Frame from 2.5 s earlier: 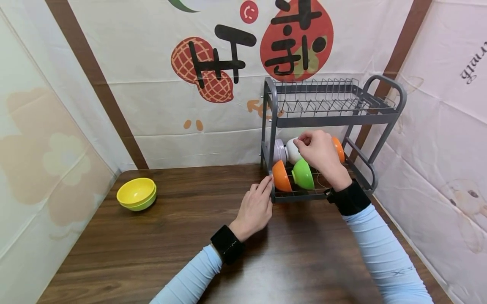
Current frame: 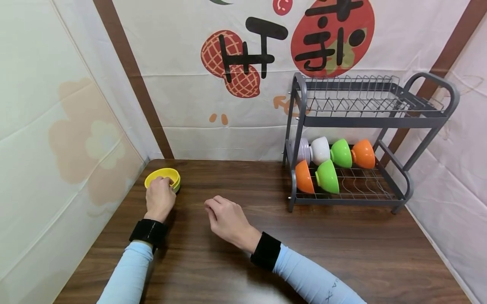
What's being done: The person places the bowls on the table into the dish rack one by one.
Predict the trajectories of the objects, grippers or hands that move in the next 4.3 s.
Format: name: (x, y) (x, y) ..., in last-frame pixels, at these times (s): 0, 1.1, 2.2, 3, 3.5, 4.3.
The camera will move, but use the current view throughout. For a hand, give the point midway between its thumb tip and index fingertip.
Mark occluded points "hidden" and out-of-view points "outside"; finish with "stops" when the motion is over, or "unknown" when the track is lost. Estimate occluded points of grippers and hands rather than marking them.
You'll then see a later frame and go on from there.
yellow bowl: (163, 177) (188, 183) (226, 188) (246, 183) (259, 183) (286, 177)
left hand: (162, 186) (181, 193) (220, 199) (240, 197) (246, 196) (261, 177)
right hand: (197, 208) (207, 200) (233, 195) (250, 191) (256, 196) (289, 190)

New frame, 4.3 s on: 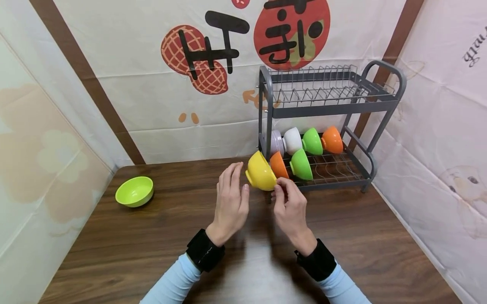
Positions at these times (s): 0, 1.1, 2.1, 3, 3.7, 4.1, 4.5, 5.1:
yellow bowl: (260, 171) (327, 151) (323, 161) stops
left hand: (235, 174) (262, 181) (261, 181) (261, 181) (245, 186) (199, 183) (159, 188) (134, 203)
right hand: (264, 184) (328, 162) (323, 162) (321, 146) (302, 137) (242, 160) (191, 193) (169, 222)

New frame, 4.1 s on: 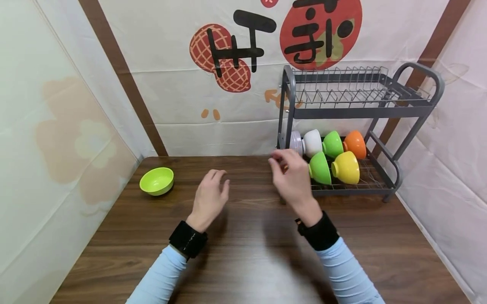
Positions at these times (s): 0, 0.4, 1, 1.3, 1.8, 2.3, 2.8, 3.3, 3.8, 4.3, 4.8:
lime green bowl: (157, 182) (157, 182) (155, 180) (156, 180) (157, 181) (168, 188) (182, 191) (205, 187) (221, 183) (235, 181) (248, 178)
left hand: (218, 178) (180, 180) (157, 191) (157, 190) (156, 190) (159, 195) (176, 198) (199, 196) (214, 194) (230, 194) (242, 193)
right hand: (261, 158) (210, 186) (188, 212) (192, 209) (195, 208) (198, 206) (203, 206) (216, 198) (227, 193) (239, 192) (248, 184)

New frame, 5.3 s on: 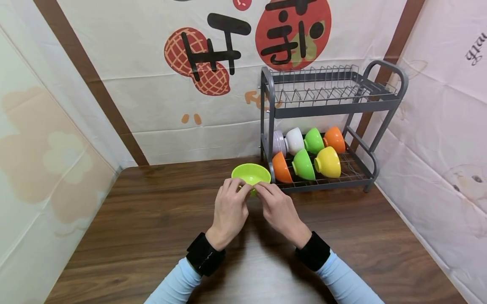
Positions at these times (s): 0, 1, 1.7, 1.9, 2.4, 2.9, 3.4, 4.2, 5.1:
lime green bowl: (251, 177) (320, 153) (354, 150) (348, 155) (349, 158) stops
left hand: (240, 190) (258, 179) stops
right hand: (246, 191) (321, 164) (354, 150) (348, 153) (347, 153) (347, 153) (347, 149) (350, 147) (344, 142)

